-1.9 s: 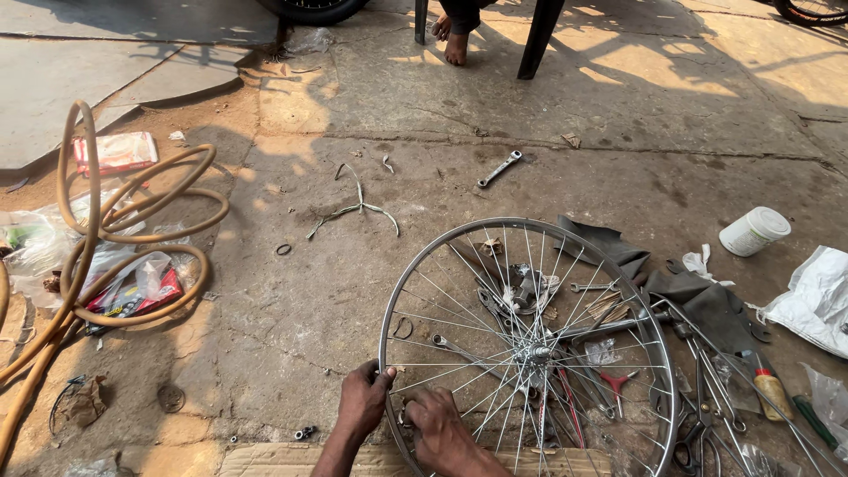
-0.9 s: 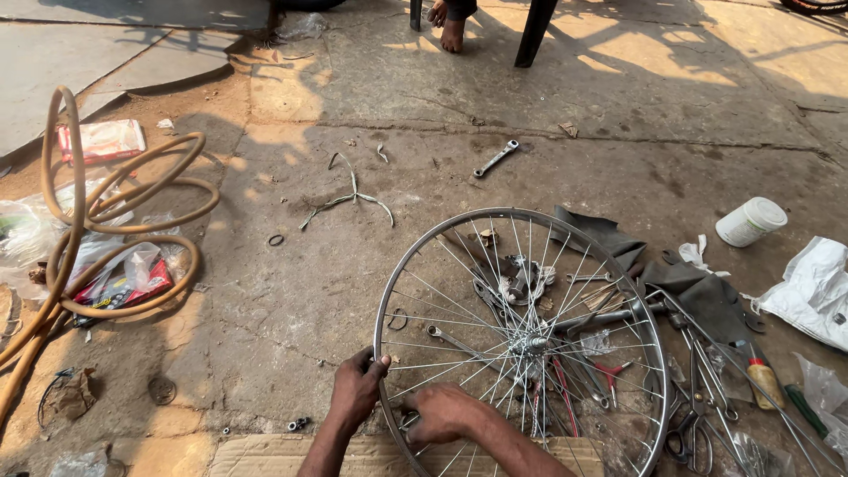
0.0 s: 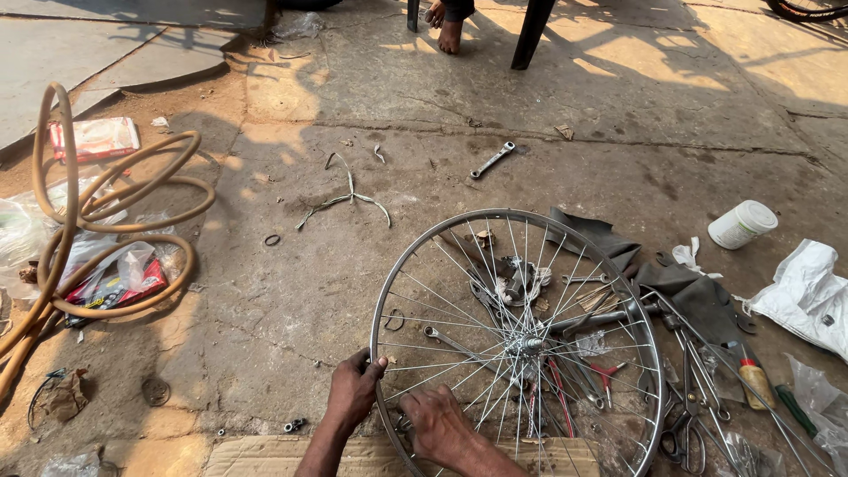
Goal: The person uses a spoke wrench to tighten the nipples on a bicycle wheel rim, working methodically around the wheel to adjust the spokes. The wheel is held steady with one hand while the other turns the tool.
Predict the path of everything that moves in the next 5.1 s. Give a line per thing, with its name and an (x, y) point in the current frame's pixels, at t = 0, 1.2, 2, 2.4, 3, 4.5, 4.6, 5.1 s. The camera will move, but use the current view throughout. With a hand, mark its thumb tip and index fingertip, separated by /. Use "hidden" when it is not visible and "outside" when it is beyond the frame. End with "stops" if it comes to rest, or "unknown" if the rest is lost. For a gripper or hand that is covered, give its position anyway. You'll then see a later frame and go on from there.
small round metal spoke wrench: (403, 423) (406, 394) (401, 392) (403, 395) (400, 396) (409, 416) (406, 414) (406, 404)
left hand: (383, 360)/(376, 358) (385, 359)/(380, 359) (385, 354)/(381, 356) (387, 357)/(385, 362) (384, 357)/(385, 366) (380, 352)/(385, 380) stops
right hand: (422, 421)/(407, 411) (422, 386)/(407, 384) (405, 398)/(395, 381) (418, 396)/(412, 387) (398, 398)/(395, 387) (404, 416)/(400, 405) (406, 418)/(403, 409) (425, 411)/(420, 400)

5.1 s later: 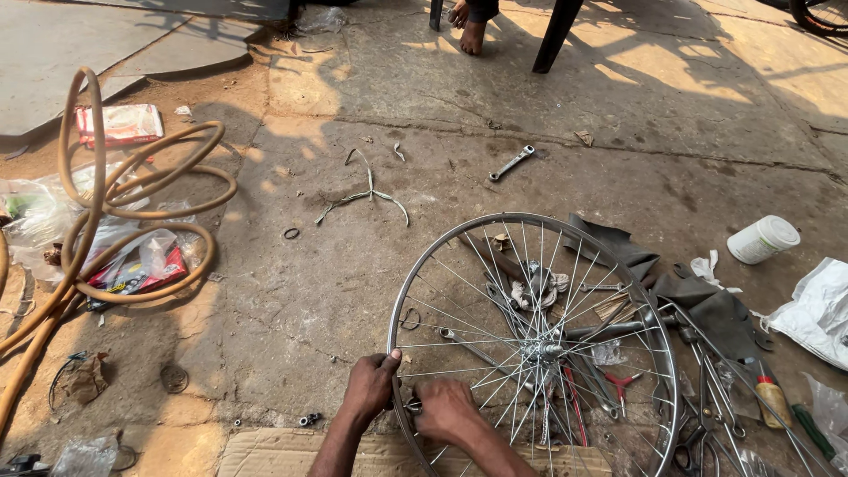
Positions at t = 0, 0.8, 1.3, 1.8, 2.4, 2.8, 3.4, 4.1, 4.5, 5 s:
small round metal spoke wrench: (415, 403) (416, 403) (417, 404) (462, 390) (430, 431) (422, 431) (410, 427) (417, 434) (419, 439) (411, 434)
right hand: (434, 411)/(428, 400) (431, 412)/(424, 403) (430, 401)/(423, 404) (461, 395)/(459, 386) (442, 429)/(434, 423) (428, 448)/(426, 442) (422, 428)/(423, 427) (413, 429)/(435, 436) (427, 445)/(407, 424) (418, 429)/(424, 429)

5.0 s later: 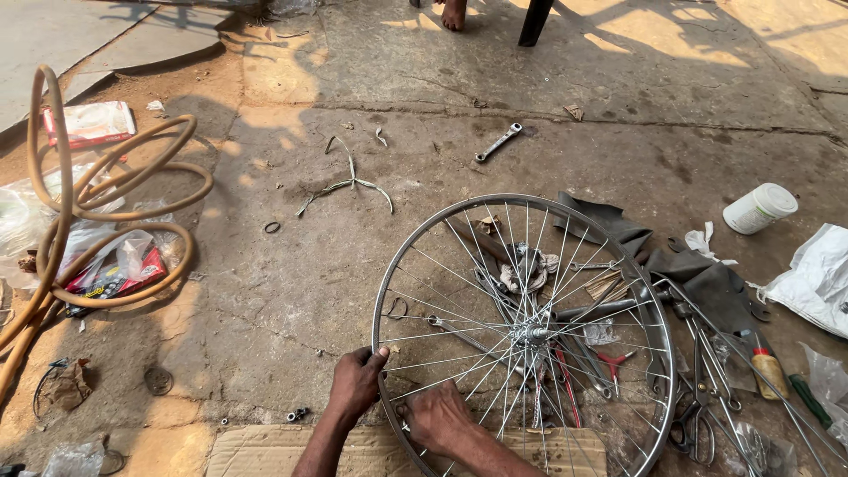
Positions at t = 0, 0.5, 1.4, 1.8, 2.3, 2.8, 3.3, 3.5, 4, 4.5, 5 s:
small round metal spoke wrench: (408, 421) (416, 421) (417, 411) (442, 426) (428, 445) (435, 443) (431, 448) (430, 450) (418, 413) (416, 425) (420, 421)
right hand: (414, 416)/(420, 416) (431, 434)/(419, 409) (436, 416)/(426, 413) (453, 434)/(451, 423) (446, 442)/(429, 432) (448, 439)/(441, 441) (446, 453)/(430, 433) (448, 439)/(432, 438) (425, 423)/(422, 409) (417, 432)/(421, 417) (419, 425)/(427, 420)

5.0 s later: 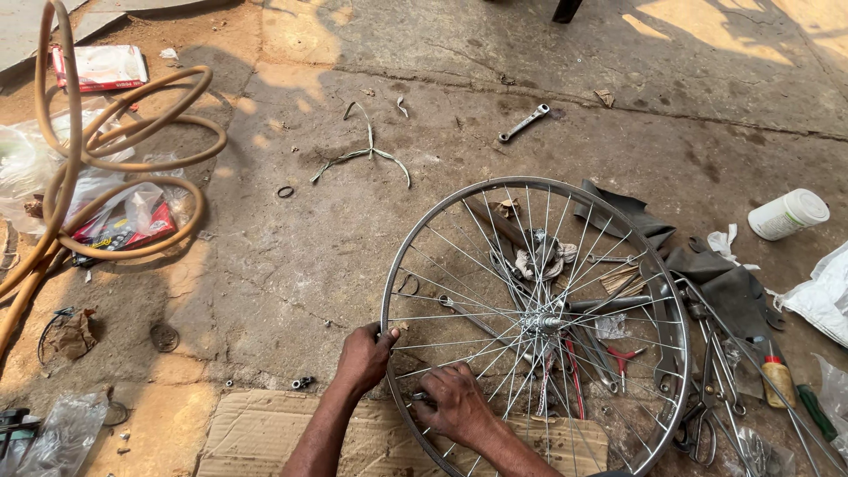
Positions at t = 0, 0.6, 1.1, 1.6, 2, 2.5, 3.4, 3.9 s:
right hand: (418, 401)/(426, 397) (436, 398)/(431, 389) (440, 402)/(439, 411) (424, 411)/(425, 407) (428, 408)/(425, 399) (438, 400)/(427, 398) (439, 389)/(419, 382) (449, 395)/(434, 389)

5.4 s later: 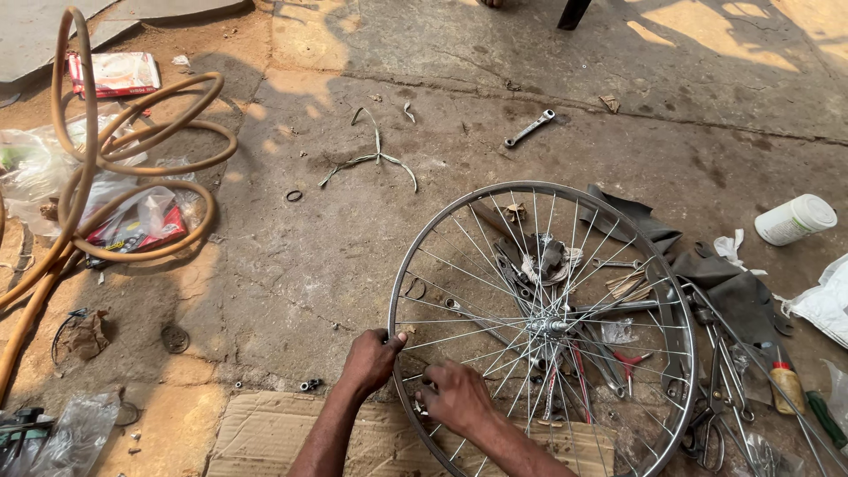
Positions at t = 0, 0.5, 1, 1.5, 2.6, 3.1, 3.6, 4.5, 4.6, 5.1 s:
small round metal spoke wrench: (428, 388) (427, 395) (432, 383) (418, 391) (418, 395) (417, 391) (418, 388) (408, 379) (418, 391) (416, 393)
right hand: (421, 397)/(432, 391) (436, 395)/(431, 391) (434, 382)/(429, 373) (424, 403)/(423, 379) (425, 408)/(426, 397) (431, 408)/(425, 386) (423, 405)/(427, 397) (426, 391)/(419, 394) (429, 402)/(424, 397) (440, 394)/(438, 394)

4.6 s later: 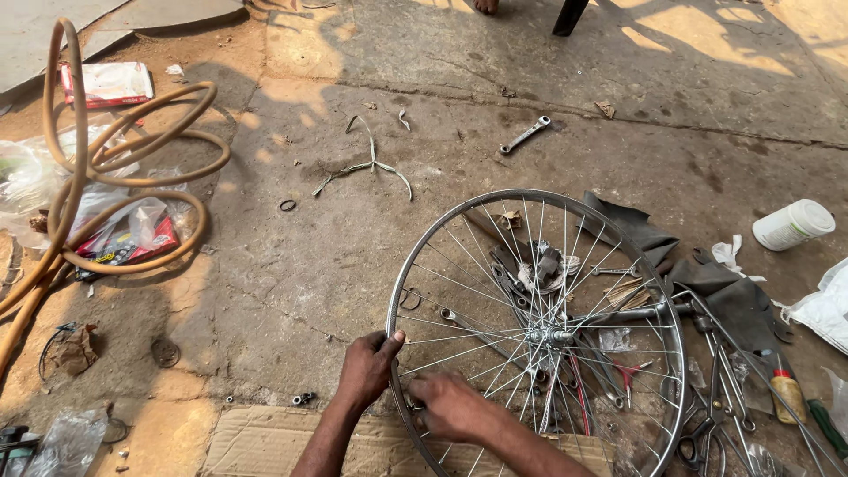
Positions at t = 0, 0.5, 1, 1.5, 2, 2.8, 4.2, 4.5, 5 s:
small round metal spoke wrench: (415, 401) (413, 403) (412, 402) (413, 400) (422, 414) (420, 393) (407, 411) (412, 409) (421, 422)
left hand: (399, 333)/(395, 358) (400, 331)/(396, 355) (401, 331)/(396, 357) (396, 330)/(393, 355) (398, 329)/(396, 345) (400, 328)/(399, 350) (390, 339)/(384, 343) (393, 338)/(383, 342) (396, 337)/(384, 332)
right hand: (426, 413)/(421, 408) (438, 404)/(435, 404) (434, 387)/(424, 393) (416, 402)/(417, 398) (440, 407)/(435, 408) (425, 404)/(420, 396) (424, 410)/(419, 396) (434, 413)/(427, 405) (438, 418)/(417, 401)

